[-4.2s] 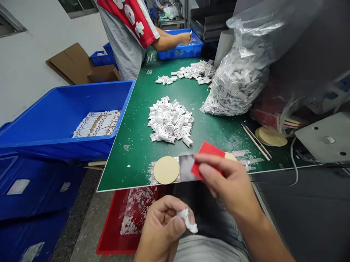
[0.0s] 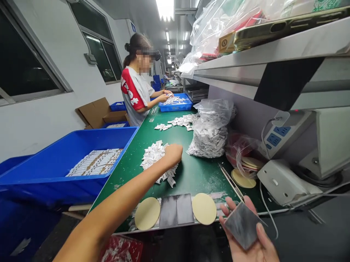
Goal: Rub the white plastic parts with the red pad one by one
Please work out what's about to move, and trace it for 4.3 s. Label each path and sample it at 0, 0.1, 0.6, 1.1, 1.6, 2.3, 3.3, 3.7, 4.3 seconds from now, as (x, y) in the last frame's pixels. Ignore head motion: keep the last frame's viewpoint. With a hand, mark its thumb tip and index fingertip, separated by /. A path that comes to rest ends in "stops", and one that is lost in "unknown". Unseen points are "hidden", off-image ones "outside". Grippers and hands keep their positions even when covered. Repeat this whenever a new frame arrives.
red sanding pad: (243, 226) (243, 224) (192, 231) (198, 204) (180, 201) (158, 255) (187, 203) (186, 216) (170, 234)
white plastic part: hidden hidden (163, 219) (146, 231) (156, 226) (158, 236) outside (162, 250) hidden
left hand: (187, 152)/(185, 147) (187, 148)/(185, 144) (162, 222)/(156, 208) (153, 227)/(138, 220) (158, 237)/(131, 231) (154, 229)/(159, 230) outside/(154, 256) (166, 249)/(156, 251) (166, 256)/(158, 258)
right hand: (259, 215)/(244, 201) (262, 214)/(243, 200) (195, 214)/(191, 203) (195, 196)/(193, 193) (172, 211)/(166, 206) outside (181, 216)/(177, 203) (187, 219)/(182, 212) (171, 218)/(167, 203)

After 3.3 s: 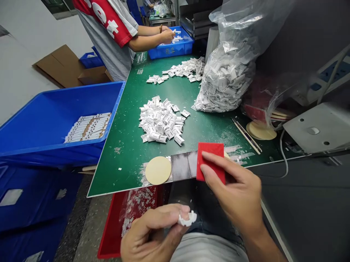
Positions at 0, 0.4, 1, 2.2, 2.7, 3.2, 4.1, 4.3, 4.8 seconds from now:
red sanding pad: (211, 162) (217, 180) (195, 197) (190, 246) (226, 207) (210, 189) (231, 156) (229, 176) (262, 176)
white plastic part: (188, 218) (187, 211) hidden (180, 199) (184, 206) (193, 221) (218, 221) (224, 221) hidden
left hand: (184, 219)/(178, 218) (191, 210)/(179, 211) (190, 214)/(181, 214) (179, 208)/(176, 220) (180, 219)/(179, 239) (184, 223)/(175, 242) unknown
right hand: (203, 175)/(199, 163) (216, 181)/(213, 177) (191, 179)/(185, 165) outside/(194, 258) (234, 222)/(219, 214) (197, 178)/(190, 169) (229, 171)/(216, 160) (233, 170)/(217, 163) (266, 182)/(232, 162)

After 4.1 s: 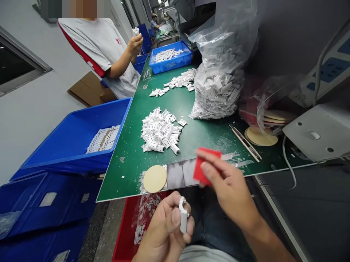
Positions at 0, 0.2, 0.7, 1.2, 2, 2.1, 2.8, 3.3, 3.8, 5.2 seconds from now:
red sanding pad: (207, 167) (205, 186) (245, 186) (220, 186) (181, 184) (166, 207) (184, 195) (181, 208) (168, 216) (182, 176)
white plastic part: hidden hidden hidden hidden (166, 197) (165, 198) (157, 206) (160, 205) (164, 206) (161, 222)
right hand: (202, 182)/(194, 170) (208, 181)/(196, 173) (242, 193)/(219, 171) unknown

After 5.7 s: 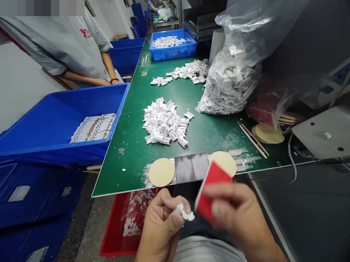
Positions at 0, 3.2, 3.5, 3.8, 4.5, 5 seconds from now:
red sanding pad: (214, 193) (263, 157) (258, 161) (254, 164) (244, 172) (181, 204)
white plastic part: (185, 213) (229, 195) outside hidden hidden hidden
white plastic part: hidden hidden hidden hidden (189, 152) (176, 193)
left hand: (182, 209)/(173, 207) (231, 174)/(220, 169) outside (204, 72)/(200, 74) (191, 143)/(191, 137) (174, 192)/(179, 181)
right hand: (200, 190)/(196, 181) (257, 163)/(249, 151) unknown

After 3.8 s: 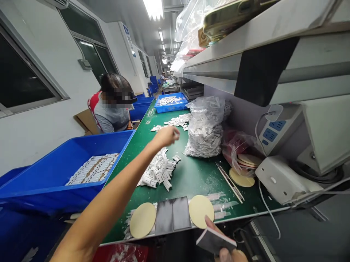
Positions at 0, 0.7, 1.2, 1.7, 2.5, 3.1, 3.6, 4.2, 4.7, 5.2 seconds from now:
red sanding pad: (212, 209) (205, 218) (146, 247) (180, 216) (162, 232) (179, 203) (168, 226) (179, 211) (186, 212) (163, 244)
white plastic part: hidden (164, 195) (147, 239) (142, 236) (145, 238) (136, 255) (150, 246) (157, 254) outside (150, 257)
left hand: (184, 131)/(182, 131) (165, 187)/(169, 182) (144, 236)/(153, 227) (140, 230)/(146, 221) (149, 247)/(125, 229) outside (146, 238)/(153, 237) (153, 257)/(148, 254) (148, 259)/(140, 256) (148, 256)/(140, 256)

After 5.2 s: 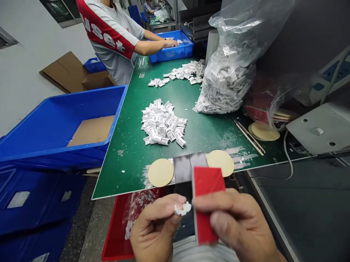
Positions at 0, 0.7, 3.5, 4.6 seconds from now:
red sanding pad: (209, 205) (224, 198) (194, 192) (217, 166)
white plastic part: (183, 209) (181, 221) (189, 223) hidden
left hand: (180, 208)/(172, 210) (179, 219)/(168, 220) (188, 235)/(173, 232) unknown
right hand: (204, 203)/(192, 198) (199, 190)/(194, 177) (195, 158)/(186, 145) (204, 176)/(196, 161)

